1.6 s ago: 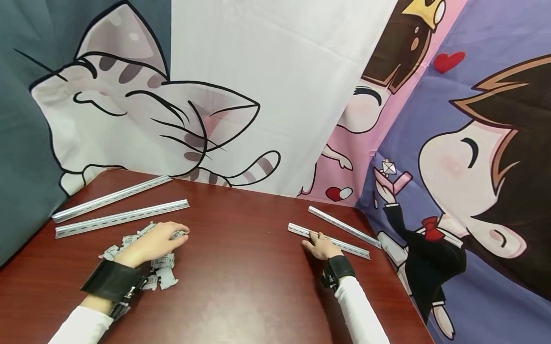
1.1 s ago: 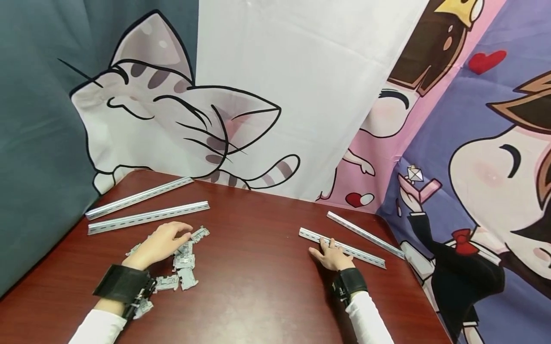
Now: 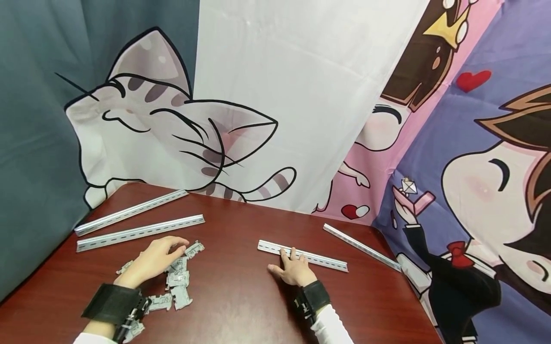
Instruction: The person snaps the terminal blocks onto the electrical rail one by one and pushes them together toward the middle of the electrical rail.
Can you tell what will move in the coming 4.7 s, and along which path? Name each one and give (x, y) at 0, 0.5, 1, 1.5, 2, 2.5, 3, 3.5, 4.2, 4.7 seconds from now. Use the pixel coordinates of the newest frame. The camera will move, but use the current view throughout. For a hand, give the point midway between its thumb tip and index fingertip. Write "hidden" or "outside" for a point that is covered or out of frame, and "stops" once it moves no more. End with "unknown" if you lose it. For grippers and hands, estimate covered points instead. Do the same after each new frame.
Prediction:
short slotted metal rail: (302, 256) (286, 255) (275, 257) (267, 260) stops
gray terminal block: (195, 249) (195, 249) (195, 249) (197, 246) (206, 242) (222, 243) (221, 256) stops
left hand: (181, 246) (182, 249) (184, 251) (185, 252) (192, 251) (215, 250) (210, 258) stops
right hand: (269, 257) (252, 261) (241, 265) (231, 270) (227, 258) (221, 242) (223, 253) (221, 253) (219, 253) (215, 253)

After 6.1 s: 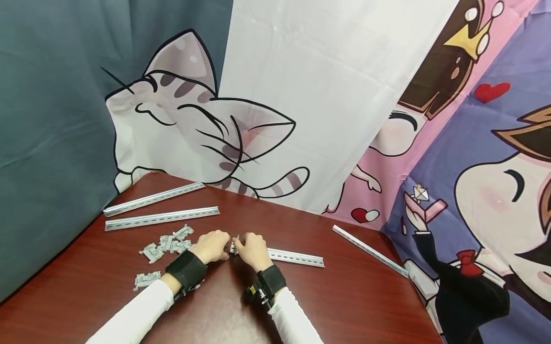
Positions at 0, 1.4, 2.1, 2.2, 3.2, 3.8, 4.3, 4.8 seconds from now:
gray terminal block: hidden (190, 263) (209, 253) (219, 246) (255, 247) (248, 245) stops
left hand: (219, 253) (202, 319) (209, 325) (211, 323) (226, 248) stops
right hand: (232, 245) (187, 264) (204, 252) (215, 245) (252, 249) (243, 249) stops

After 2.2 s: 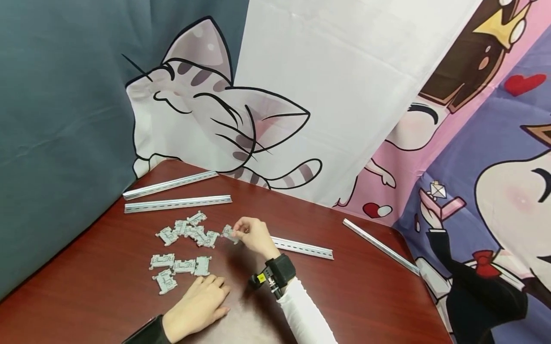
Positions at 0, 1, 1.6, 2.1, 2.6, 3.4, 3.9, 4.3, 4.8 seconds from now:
gray terminal block: (231, 233) (265, 237) (259, 234) stops
left hand: (221, 305) (237, 236) (237, 235) (237, 233) (237, 234) (235, 234) (225, 232) (209, 234) (208, 236)
right hand: (227, 233) (263, 238) (253, 238) (253, 237) (250, 238) (231, 255) (199, 268) (192, 259) (195, 261)

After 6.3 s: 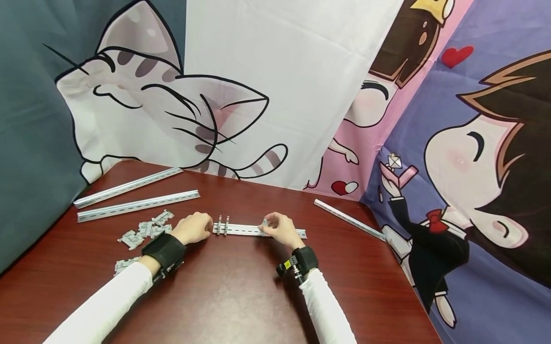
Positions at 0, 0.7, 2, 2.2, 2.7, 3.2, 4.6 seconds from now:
gray terminal block: (264, 226) (271, 229) (271, 229) (271, 228) (267, 227) (257, 227) (237, 225)
right hand: (255, 225) (264, 228) (267, 230) (268, 229) (262, 232) (253, 231) (232, 231)

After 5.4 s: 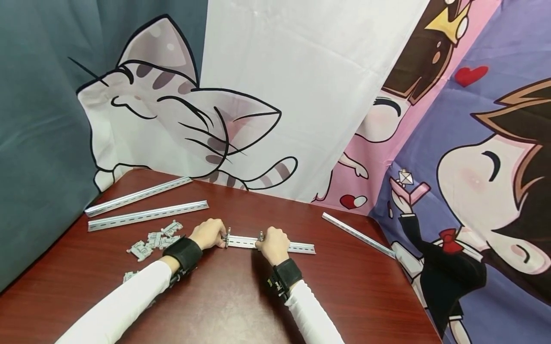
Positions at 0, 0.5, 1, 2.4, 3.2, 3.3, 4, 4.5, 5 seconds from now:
short slotted metal rail: (267, 245) (268, 245) (267, 245) (267, 245) (267, 245) (267, 245) (269, 241) (272, 225) (273, 213)
gray terminal block: (224, 237) (224, 237) (229, 236) (257, 238) (260, 237) (261, 238) (264, 232) (267, 217) (269, 205)
gray terminal block: (228, 237) (228, 238) (259, 242) hidden (263, 238) (263, 238) (267, 231) (270, 217) (271, 205)
gray terminal block: (260, 239) (275, 199) stops
left hand: (219, 241) (218, 242) (215, 243) (218, 240) (219, 242) (219, 241) (213, 245) (210, 281) (215, 291)
right hand: (255, 244) (229, 239) (221, 242) (250, 243) (253, 241) (253, 243) (256, 239) (259, 222) (261, 211)

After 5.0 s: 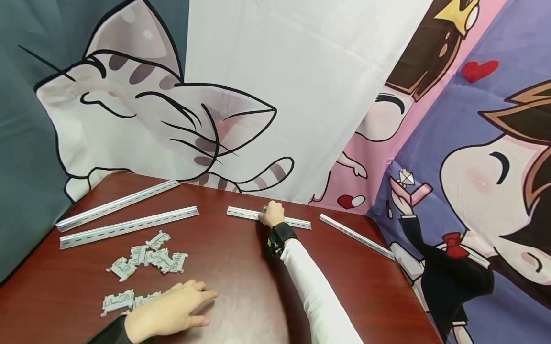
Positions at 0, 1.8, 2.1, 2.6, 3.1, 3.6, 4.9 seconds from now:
short slotted metal rail: (269, 218) (271, 205) stops
long slotted metal rail: (131, 226) (131, 226) (131, 226) (134, 226) (152, 223) (172, 223) (234, 239)
left hand: (209, 312) (202, 244) (184, 221) (186, 225) (202, 227) (217, 230) (268, 260)
right hand: (256, 215) (289, 237) (289, 245) (287, 246) (292, 245) (292, 246) (290, 250)

